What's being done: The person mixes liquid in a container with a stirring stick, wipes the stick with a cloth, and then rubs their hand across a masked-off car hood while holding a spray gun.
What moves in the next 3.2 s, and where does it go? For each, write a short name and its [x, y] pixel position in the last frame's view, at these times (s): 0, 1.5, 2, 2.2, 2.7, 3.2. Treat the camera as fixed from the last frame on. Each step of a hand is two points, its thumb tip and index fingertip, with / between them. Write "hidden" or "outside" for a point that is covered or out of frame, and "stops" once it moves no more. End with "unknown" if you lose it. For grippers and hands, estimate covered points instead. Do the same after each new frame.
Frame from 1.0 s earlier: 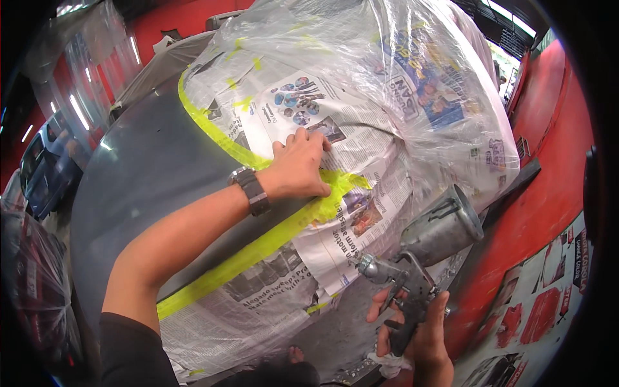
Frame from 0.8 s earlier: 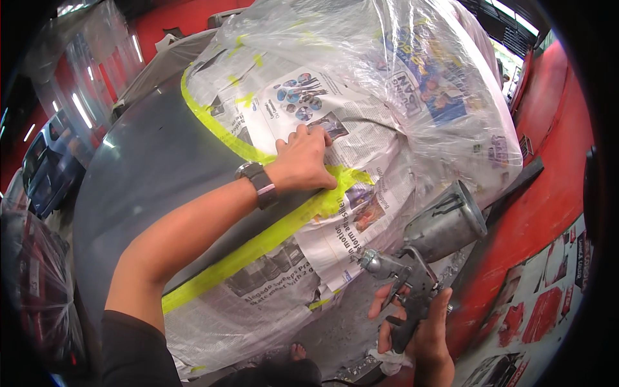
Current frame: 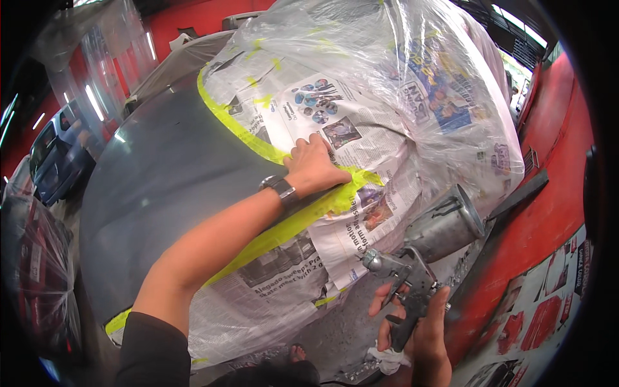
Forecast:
metal spray gun with paint cup: [415, 270] [420, 293] [425, 259] [424, 255] [409, 250] [413, 248]
left hand: [343, 178]/[320, 148] [350, 175]/[350, 171] [344, 178]/[345, 166] [346, 180]/[349, 165] [347, 178]/[347, 166] [341, 179]/[336, 175]
right hand: [450, 287]/[380, 293] [459, 312]/[389, 312] [464, 273]/[398, 284] [462, 267]/[396, 280] [447, 259]/[386, 273] [453, 260]/[389, 272]

